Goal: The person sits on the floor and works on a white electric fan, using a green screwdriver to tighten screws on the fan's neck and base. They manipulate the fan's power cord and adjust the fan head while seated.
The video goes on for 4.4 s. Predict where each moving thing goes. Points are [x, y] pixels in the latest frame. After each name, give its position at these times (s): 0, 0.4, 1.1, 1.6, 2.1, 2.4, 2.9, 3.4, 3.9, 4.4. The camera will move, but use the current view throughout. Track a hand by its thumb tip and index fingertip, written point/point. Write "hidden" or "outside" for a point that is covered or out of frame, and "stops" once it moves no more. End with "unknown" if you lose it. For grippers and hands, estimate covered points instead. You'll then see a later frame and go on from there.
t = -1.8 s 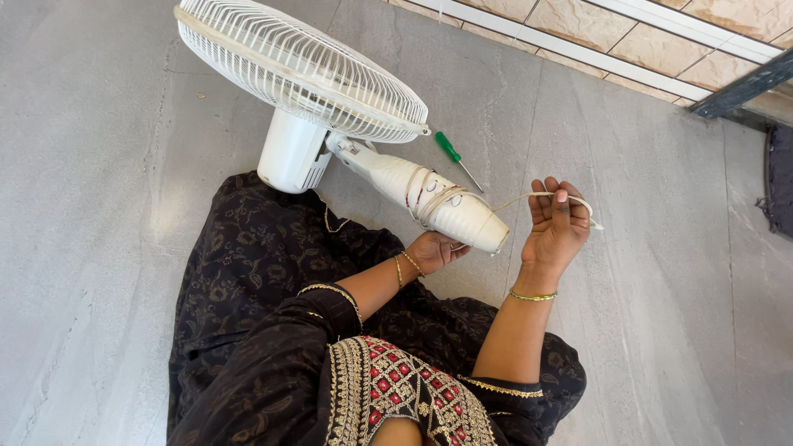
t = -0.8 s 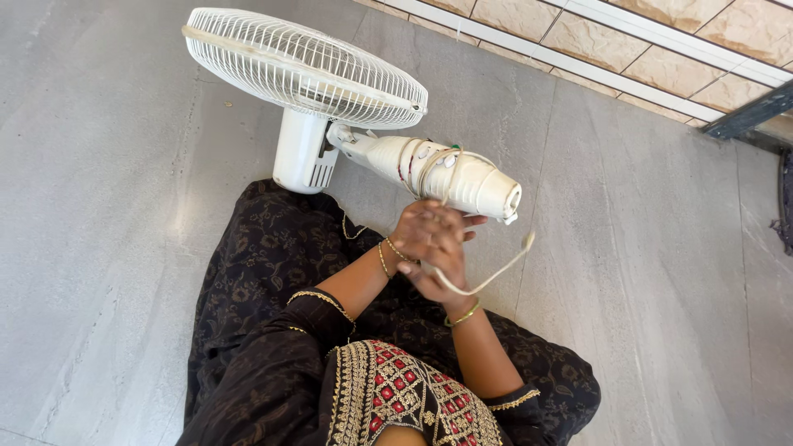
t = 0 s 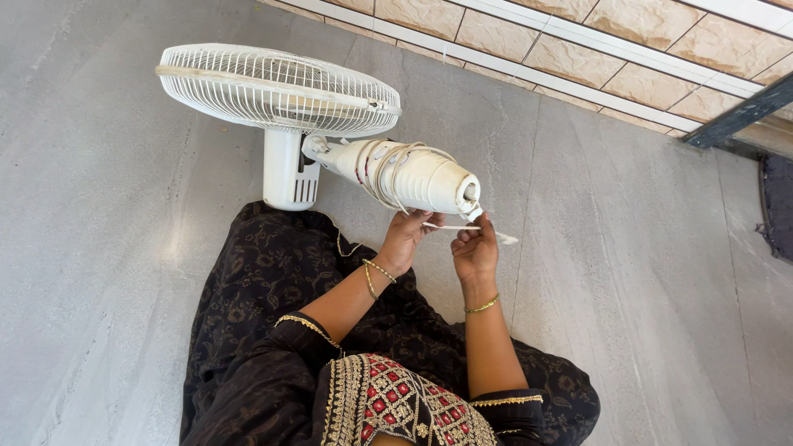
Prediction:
white electric fan: [297, 118] [307, 121] [339, 148] [348, 161] [354, 159] [351, 154] [334, 139] [325, 128] [334, 134] [335, 136]
white power cord with plug: [415, 204] [429, 217] [453, 236] [441, 252] [453, 255] [453, 254] [446, 251] [439, 248] [436, 246] [430, 245]
left hand: [427, 209]/[437, 209] [426, 226]/[433, 226] [434, 261]/[437, 254] [428, 265]/[423, 252] [440, 266]/[431, 254] [440, 261]/[432, 259] [431, 254]/[427, 254] [430, 252]/[427, 253] [428, 257]/[421, 253] [429, 258]/[425, 257]
right hand: [487, 215]/[478, 220] [517, 210]/[512, 213] [468, 231]/[469, 230] [451, 255]/[455, 246] [462, 259]/[470, 248] [462, 259]/[469, 251] [462, 262]/[467, 256] [446, 255]/[451, 249] [440, 253]/[445, 244] [435, 252]/[438, 247]

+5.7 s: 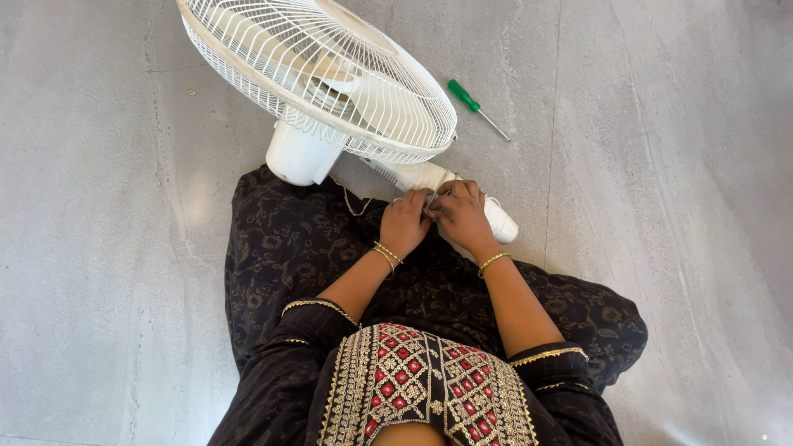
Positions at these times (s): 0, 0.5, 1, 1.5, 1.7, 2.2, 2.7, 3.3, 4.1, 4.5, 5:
white electric fan: [327, 99] [333, 104] [352, 96] [362, 99] [369, 89] [370, 80] [364, 143] [319, 170] [432, 105] [486, 92] [438, 105]
green-handled screwdriver: [476, 108] [476, 108] [476, 108] [476, 108] [497, 91] [544, 52] [608, 119] [472, 233] [627, 218] [721, 205] [792, 206]
white power cord with plug: [437, 198] [531, 239] stops
left hand: [431, 219]/[428, 195] [420, 181]/[428, 173] [386, 117]/[377, 40] [395, 148]/[396, 62] [398, 147]/[399, 64] [405, 145]/[399, 71] [362, 257]/[362, 235] [236, 245]/[167, 230] [302, 125]/[278, 102] [351, 101]/[331, 75] [324, 128]/[304, 127]
right hand: [436, 216]/[436, 208] [443, 228]/[462, 171] [464, 207]/[482, 154] [494, 144]/[498, 123] [471, 123]/[478, 111] [507, 81]/[512, 84] [564, 102]/[560, 115] [467, 131]/[454, 143] [557, 124]/[555, 127] [604, 131]/[604, 132] [527, 143]/[545, 130]

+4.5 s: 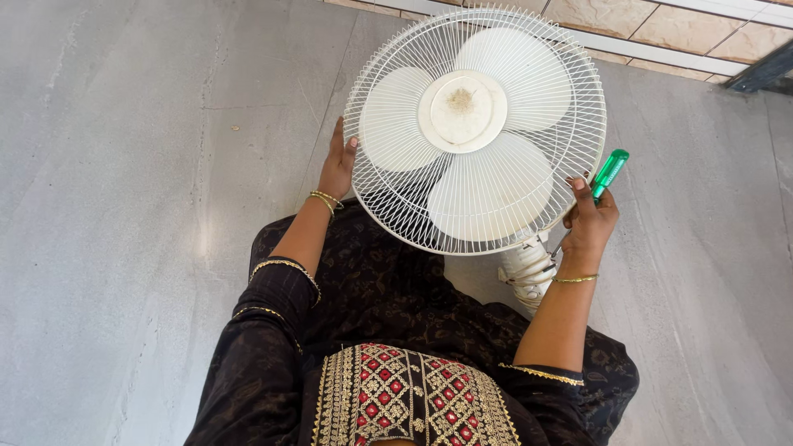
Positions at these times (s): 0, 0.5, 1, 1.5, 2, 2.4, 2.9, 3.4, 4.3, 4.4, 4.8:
white electric fan: [475, 139] [431, 149] [426, 155] [418, 167] [401, 166] [398, 166] [398, 169] [396, 169] [405, 176] stops
green-handled screwdriver: [593, 196] [540, 190] [542, 198] [589, 219] [531, 218] [524, 226] [512, 215] [511, 217] [520, 209] [519, 207] [525, 221]
left hand: [355, 138]/[340, 116] [330, 161]/[313, 160] [417, 150]/[394, 118] [545, 146]/[525, 146] [519, 150]/[501, 155] [519, 150]/[504, 154] [517, 149]/[502, 154] [516, 152]/[501, 157] [539, 223]/[518, 208] [535, 225]/[519, 205] [452, 288]/[456, 290]
right hand: [578, 179]/[580, 180] [508, 185]/[526, 175] [554, 182]/[532, 184] [629, 215]/[602, 204] [573, 221]/[528, 221] [568, 231]/[525, 231] [518, 214]/[507, 219] [502, 211]/[515, 228] [542, 227]/[546, 191] [538, 227]/[541, 193] [555, 217]/[565, 202]

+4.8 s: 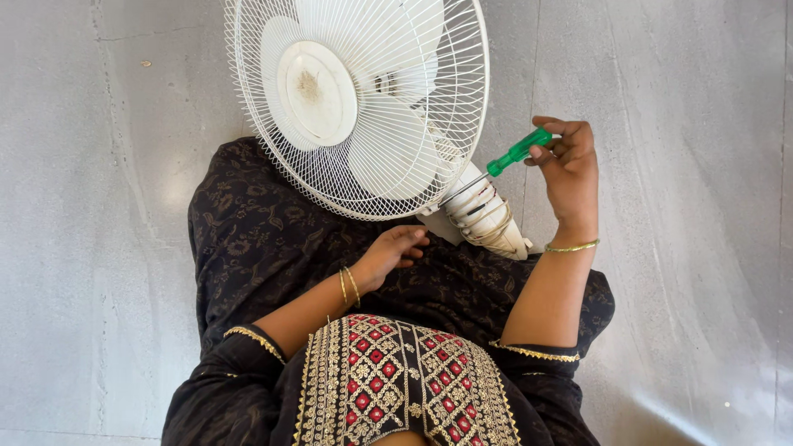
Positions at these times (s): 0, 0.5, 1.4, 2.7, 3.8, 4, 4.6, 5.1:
green-handled screwdriver: [498, 166] [497, 182] [494, 192] [487, 196] [481, 196] [475, 212] [471, 206] [469, 207]
left hand: [422, 232]/[426, 233] [420, 222]/[421, 224] [420, 223]/[424, 230] [416, 224]/[421, 225] [410, 222]/[418, 224] [408, 223]/[415, 226] stops
right hand: [534, 149]/[546, 131] [539, 160]/[540, 147] [506, 177]/[521, 174] [504, 190]/[514, 183] [494, 188]/[512, 171] [497, 216]/[499, 203] [484, 200]/[505, 185] [477, 200]/[495, 205]

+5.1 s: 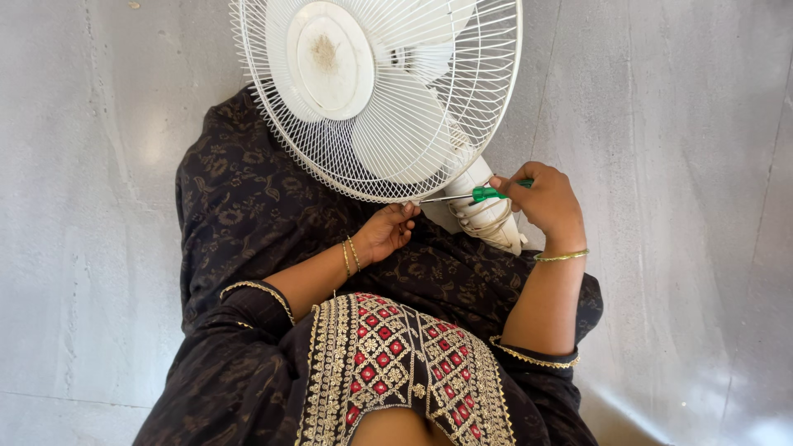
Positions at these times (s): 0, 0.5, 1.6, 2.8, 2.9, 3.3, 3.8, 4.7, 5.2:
white electric fan: [380, 84] [390, 91] [388, 87] [416, 51] [418, 51] [422, 52] [451, 43] [479, 30] [466, 49]
green-handled screwdriver: [483, 193] [455, 203] [458, 205] [554, 148] [552, 150] [556, 164] stops
left hand: [409, 204]/[414, 210] [413, 205]/[416, 213] [407, 204]/[410, 211] [272, 50]/[261, 50] [272, 49]/[264, 50] [272, 55]/[276, 67] [302, 69]/[294, 69] [351, 88]/[358, 62] [339, 133]/[346, 106]
right hand: [492, 187]/[509, 193] [492, 199]/[502, 197] [491, 193]/[500, 205] [540, 159]/[562, 156] [536, 164]/[558, 161] [552, 135]/[576, 137] [545, 115]/[588, 98] [608, 100]/[571, 94] [610, 105]/[572, 98]

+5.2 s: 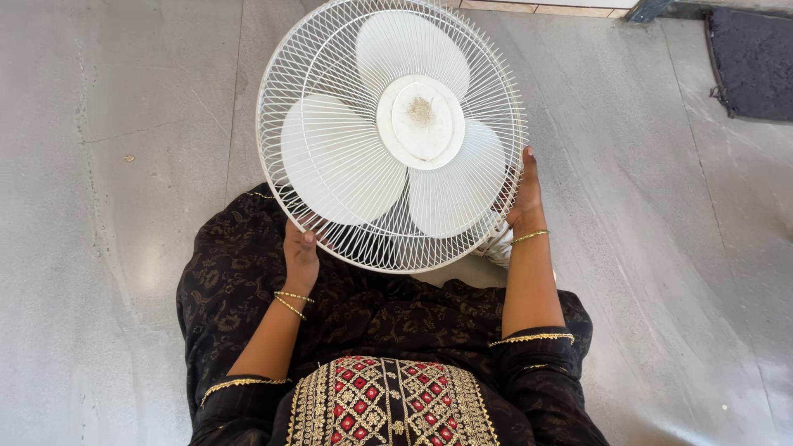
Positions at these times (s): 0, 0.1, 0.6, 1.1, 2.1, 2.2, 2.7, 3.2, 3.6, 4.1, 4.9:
white electric fan: [396, 139] [394, 142] [396, 141] [403, 141] [390, 164] [391, 162] [354, 159] [344, 165] [331, 158] [344, 140] [372, 125]
left hand: [308, 234]/[312, 209] [311, 238]/[312, 213] [315, 240]/[319, 218] [245, 188]/[270, 188] outside/[297, 30] outside/[299, 30] [247, 18]/[234, 41] [202, 51]/[211, 95] [253, 115]/[216, 83] [406, 236]/[439, 211] [392, 234]/[424, 193]
right hand: [530, 147]/[502, 148] [530, 146]/[503, 149] [528, 148]/[504, 156] [532, 145]/[527, 153] [524, 143]/[503, 152] [526, 141]/[506, 150] [454, 168]/[484, 140] [460, 207]/[485, 149] [414, 188]/[465, 140] [452, 164]/[486, 144] [545, 175]/[546, 174]

